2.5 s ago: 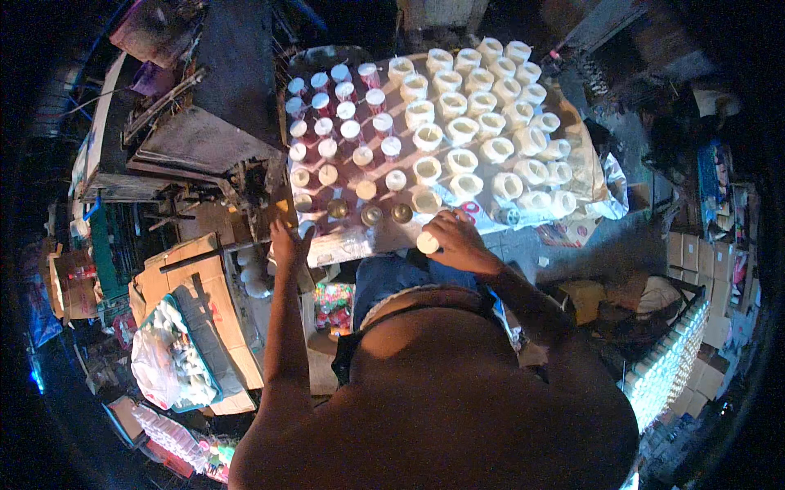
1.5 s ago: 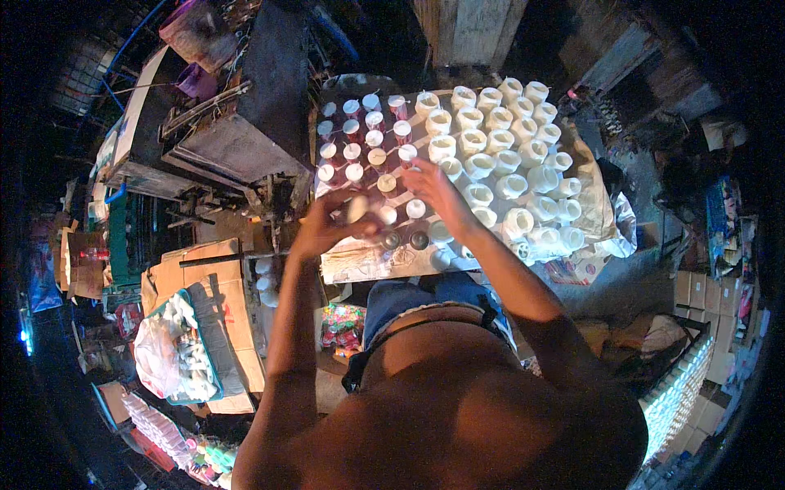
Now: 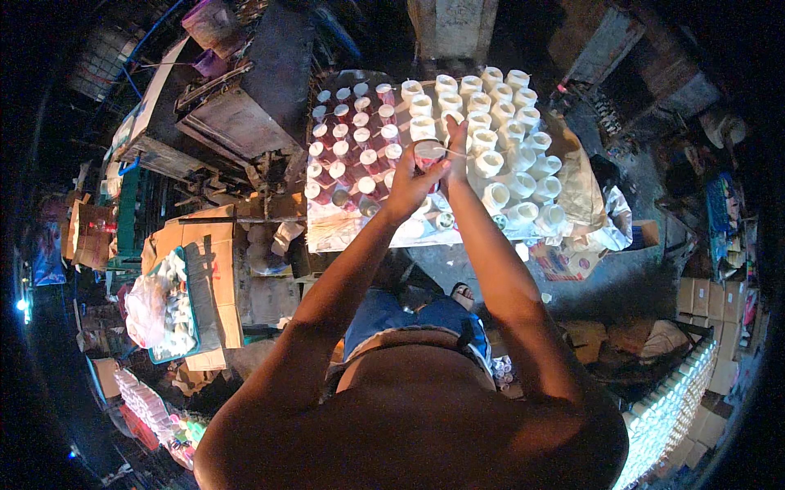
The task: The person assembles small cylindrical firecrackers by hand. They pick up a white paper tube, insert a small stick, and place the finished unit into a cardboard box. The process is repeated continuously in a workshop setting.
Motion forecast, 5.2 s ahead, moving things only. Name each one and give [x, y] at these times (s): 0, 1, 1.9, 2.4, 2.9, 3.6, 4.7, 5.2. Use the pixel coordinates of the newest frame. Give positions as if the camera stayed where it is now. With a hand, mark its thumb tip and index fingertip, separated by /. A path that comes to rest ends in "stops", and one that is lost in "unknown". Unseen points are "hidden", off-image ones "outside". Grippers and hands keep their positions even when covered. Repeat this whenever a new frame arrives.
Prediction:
red glass candle: [428, 157] [484, 108] [493, 107] [312, 194] hidden hidden hidden hidden
white candle with green print: hidden hidden [437, 142] [288, 196] [301, 225] [312, 221] [447, 221] [478, 220]
left hand: [449, 163]/[439, 146] [408, 155]/[445, 166] [407, 140]/[427, 144] [273, 198]/[289, 193] [282, 229]/[293, 229] [286, 222]/[297, 219] [448, 238]/[445, 228] [483, 257]/[482, 251]
right hand: [468, 120]/[441, 114] [438, 111]/[460, 97] [498, 83]/[507, 86] [321, 202]/[321, 175] [326, 215]/[321, 211] [326, 223]/[308, 199] [465, 229]/[485, 225] [481, 262]/[489, 261]

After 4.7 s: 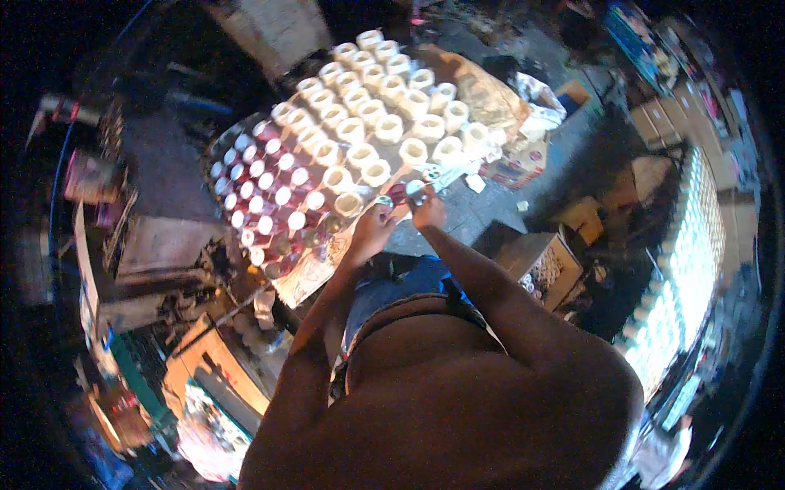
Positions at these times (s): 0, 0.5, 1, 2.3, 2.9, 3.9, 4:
white candle with green print: [384, 205] [410, 186] [410, 186] [381, 214] [384, 216] [396, 199] [402, 198]
white candle with green print: hidden hidden [386, 203] hidden hidden [386, 226] [391, 225]
white candle with green print: [403, 185] [403, 185] [403, 185] [424, 196] [425, 196] [439, 218] [444, 218]
left hand: [395, 219]/[387, 211] [436, 214]/[432, 210] [448, 227]/[449, 216] [383, 224]/[382, 204] [386, 222]/[379, 200] [377, 191]/[399, 198] [384, 190]/[406, 198]
right hand: [406, 200]/[421, 185] [439, 219]/[446, 213] [463, 223]/[475, 207] [421, 197]/[436, 178] [419, 191]/[434, 183] [467, 199]/[446, 202] [474, 201]/[452, 203]

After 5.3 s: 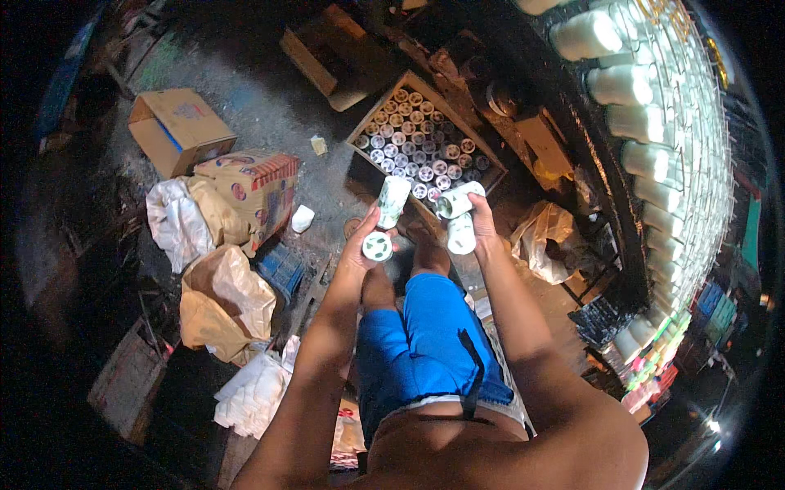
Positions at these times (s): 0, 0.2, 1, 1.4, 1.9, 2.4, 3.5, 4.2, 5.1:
white candle with green print: [392, 201] [400, 187] [423, 145] [430, 146] [434, 149] hidden [435, 142] stops
white candle with green print: [378, 246] [381, 226] [412, 168] [421, 166] [413, 171] [394, 144] [420, 148] [424, 156] [424, 156]
white candle with green print: [459, 200] [447, 190] [448, 134] stops
white candle with green print: [461, 233] [447, 226] hidden hidden [468, 145] stops
left hand: [371, 207]/[390, 201] [381, 194]/[393, 186] [410, 149]/[412, 146] [418, 149]/[419, 144] [414, 156]/[423, 158] [394, 149]/[387, 141] [425, 158]/[421, 143] [408, 154]/[406, 142] [402, 167]/[400, 151]
right hand: [470, 190]/[455, 188] [453, 186]/[443, 186] [441, 141]/[454, 130] [454, 145]/[464, 132] [430, 145]/[438, 142] [422, 154]/[425, 144] [423, 176]/[422, 171] [432, 178]/[436, 157] [435, 177]/[440, 158]

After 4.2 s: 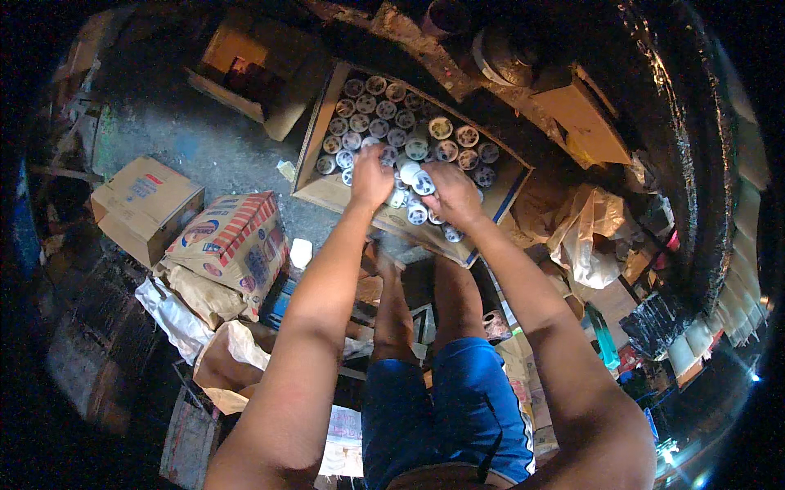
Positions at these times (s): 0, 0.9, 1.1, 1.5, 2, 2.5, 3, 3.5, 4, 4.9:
white candle with green print: [411, 173] [411, 173] [411, 173] [411, 173] [415, 151] [420, 168] [410, 167] [415, 158] [398, 155] [405, 145]
left hand: [389, 164]/[383, 147] [385, 187]/[376, 164] [403, 194]/[392, 176] [423, 191]/[410, 184] [409, 142]/[407, 135] [410, 141]/[420, 137] [421, 168]/[408, 151] [424, 162]/[415, 144] [385, 157]/[391, 149] [416, 154]/[396, 133]
right hand: [427, 196]/[425, 166] [434, 187]/[433, 160] [434, 179]/[437, 158] [424, 200]/[420, 184] [420, 169]/[420, 146] [420, 148]/[426, 138] [420, 153]/[411, 123] [409, 135]/[408, 124] [409, 132]/[408, 115] [448, 153]/[459, 134]

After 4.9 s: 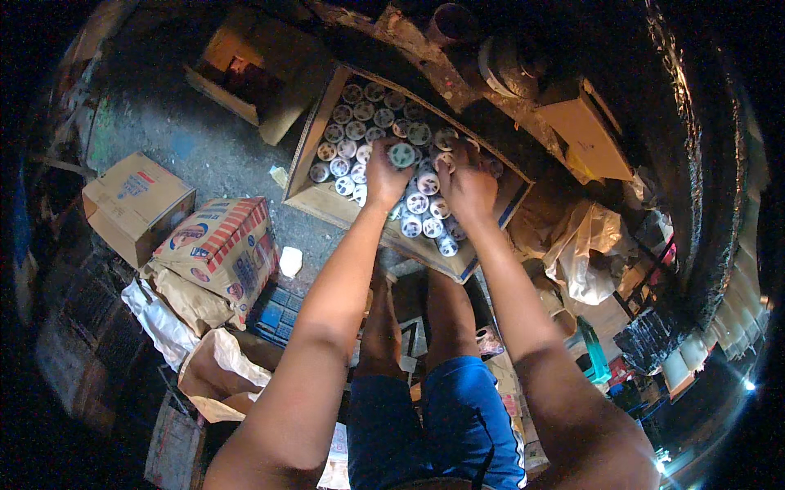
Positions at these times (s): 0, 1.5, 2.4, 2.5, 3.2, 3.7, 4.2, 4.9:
white candle with green print: [401, 156] hidden hidden hidden hidden hidden [423, 151] [423, 151]
left hand: [412, 165]/[392, 143] [384, 118]/[404, 112] [410, 107]/[423, 111] [404, 109]/[420, 113] [398, 170]/[378, 151] [422, 182]/[401, 164] [432, 189]/[422, 169] [425, 183]/[421, 169]
right hand: [445, 165]/[456, 146] [404, 177]/[418, 149] [411, 157]/[416, 127] [410, 154]/[410, 125] [419, 151]/[408, 130] [420, 155]/[415, 139] [429, 208]/[427, 186] [436, 210]/[438, 178]

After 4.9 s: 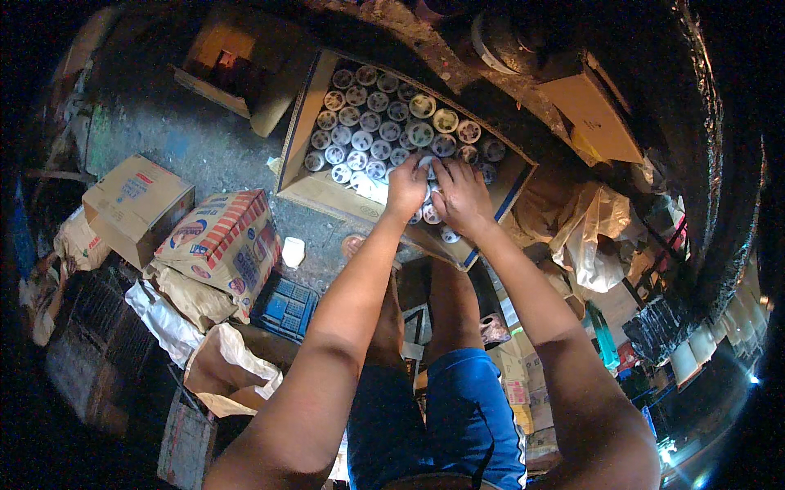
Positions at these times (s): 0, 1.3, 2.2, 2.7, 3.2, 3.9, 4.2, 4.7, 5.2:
left hand: [425, 168]/[420, 153] [386, 186]/[366, 172] [385, 204]/[377, 175] [373, 155]/[379, 146] [395, 143]/[406, 142] [400, 129]/[410, 126] [406, 135]/[410, 130] [399, 253]/[416, 236] [289, 455]/[281, 382]
right hand: [437, 195]/[438, 161] [402, 198]/[402, 190] [406, 213]/[397, 197] [389, 189]/[383, 166] [411, 176]/[407, 153] [409, 130]/[408, 112] [405, 152]/[403, 126] [448, 227]/[434, 200] [334, 294]/[314, 279]

